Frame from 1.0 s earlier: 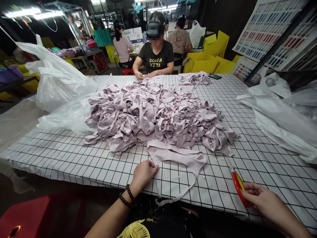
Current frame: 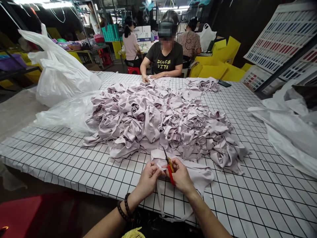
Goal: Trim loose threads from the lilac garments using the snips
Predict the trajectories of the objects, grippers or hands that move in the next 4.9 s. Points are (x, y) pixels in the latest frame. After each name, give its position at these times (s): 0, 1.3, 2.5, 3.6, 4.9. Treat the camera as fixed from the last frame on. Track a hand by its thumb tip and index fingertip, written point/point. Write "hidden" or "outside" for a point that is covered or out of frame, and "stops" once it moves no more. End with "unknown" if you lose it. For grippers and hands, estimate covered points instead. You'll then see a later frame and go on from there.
lilac garment with straps: (184, 172) (181, 166) stops
red and yellow handled scissors: (169, 167) (178, 176) (178, 178) (178, 179) (177, 180)
right hand: (161, 172)/(169, 167) (175, 179)/(184, 176) (176, 178)/(184, 179) (177, 179)/(185, 180) (174, 180)/(182, 183)

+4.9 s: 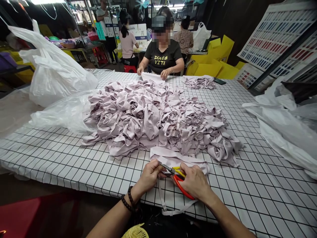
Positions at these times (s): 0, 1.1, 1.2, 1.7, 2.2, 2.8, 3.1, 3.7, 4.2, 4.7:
red and yellow handled scissors: (177, 175) (228, 208) (239, 214) (236, 196) (223, 186) (229, 197) (226, 196) (228, 197) (225, 197) (225, 197)
left hand: (165, 165)/(165, 172) (210, 195)/(207, 200) (212, 195)/(207, 201) (204, 189)/(203, 197) (201, 180)/(201, 188) (204, 181)/(202, 188) (203, 181)/(200, 188) (203, 183)/(201, 190) stops
right hand: (173, 175)/(182, 177) (203, 197)/(211, 198) (207, 199)/(215, 200) (202, 188)/(206, 182) (194, 181)/(201, 178) (212, 194)/(223, 196) (212, 194)/(219, 194) (212, 194)/(220, 195) stops

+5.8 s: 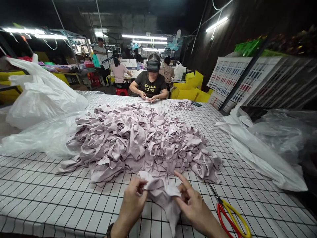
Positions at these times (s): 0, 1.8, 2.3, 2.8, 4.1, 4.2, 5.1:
lilac garment with straps: (161, 193) (207, 140) (188, 158) (184, 160) (143, 176) (154, 193) (181, 173)
left hand: (146, 188)/(150, 185) (171, 140)/(163, 142) (159, 170)/(167, 146) (169, 157)/(158, 141) (137, 169)/(140, 171) (110, 181)/(113, 184) (120, 128)/(117, 136)

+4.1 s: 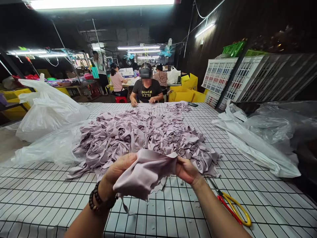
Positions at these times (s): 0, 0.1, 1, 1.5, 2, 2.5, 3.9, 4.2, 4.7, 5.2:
lilac garment with straps: (145, 172) (153, 182) (173, 161) (147, 183) (164, 164) (174, 188) (168, 182) (169, 180) (170, 177) (170, 180)
red and yellow handled scissors: (228, 202) (228, 202) (228, 202) (228, 202) (228, 202) (228, 202) (228, 202) (228, 202) (217, 191) (245, 210)
left hand: (137, 162)/(141, 165) (117, 173)/(119, 177) (122, 130)/(120, 137) (177, 147)/(172, 152) (161, 184)/(164, 176) (144, 174)/(143, 176) (159, 196)/(162, 201) (159, 189)/(162, 196) (157, 180)/(161, 188) (160, 180)/(164, 184)

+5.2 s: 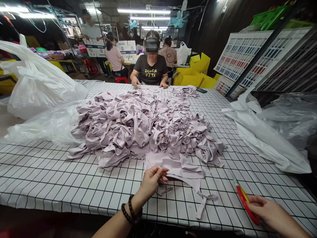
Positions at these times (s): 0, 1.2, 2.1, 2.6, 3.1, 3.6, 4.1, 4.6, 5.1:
lilac garment with straps: (174, 168) (172, 166) (172, 166) (172, 166) (172, 166) (172, 166) (174, 170) (173, 175) (168, 171)
red and yellow handled scissors: (244, 198) (178, 180) (178, 180) (177, 181) (177, 181) (178, 181) (210, 194) (207, 196) (197, 184)
left hand: (164, 168)/(167, 171) (166, 172)/(165, 179) (166, 171)/(167, 178) (166, 172)/(167, 177) (166, 172)/(166, 179) (166, 173)/(166, 179) (159, 184)/(158, 179) (200, 190)/(201, 196) (188, 179)/(188, 187)
right hand: (241, 200)/(245, 200) (176, 183)/(182, 179) (176, 181)/(183, 179) (176, 181)/(183, 180) (176, 182)/(183, 180) (175, 182)/(183, 181) (202, 196)/(212, 194) (195, 193)/(200, 192) (184, 183)/(191, 179)

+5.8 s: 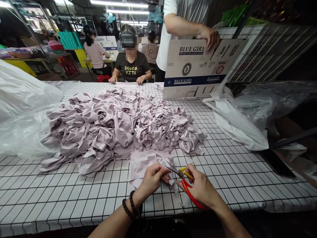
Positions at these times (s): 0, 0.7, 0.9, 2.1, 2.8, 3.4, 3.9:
red and yellow handled scissors: (185, 180) (181, 179) (181, 179) (181, 182) (181, 181) (209, 174) (202, 177)
left hand: (169, 168)/(169, 174) (170, 171)/(169, 177) (170, 172)/(170, 177) (169, 172)/(170, 179) (169, 173)/(169, 180) (171, 182)/(173, 189) (169, 177)/(172, 182)
right hand: (180, 181)/(189, 178) (179, 180)/(187, 176) (179, 180)/(186, 176) (179, 182)/(187, 179) (179, 183)/(187, 180) (208, 176)/(217, 178) (200, 178)/(209, 180)

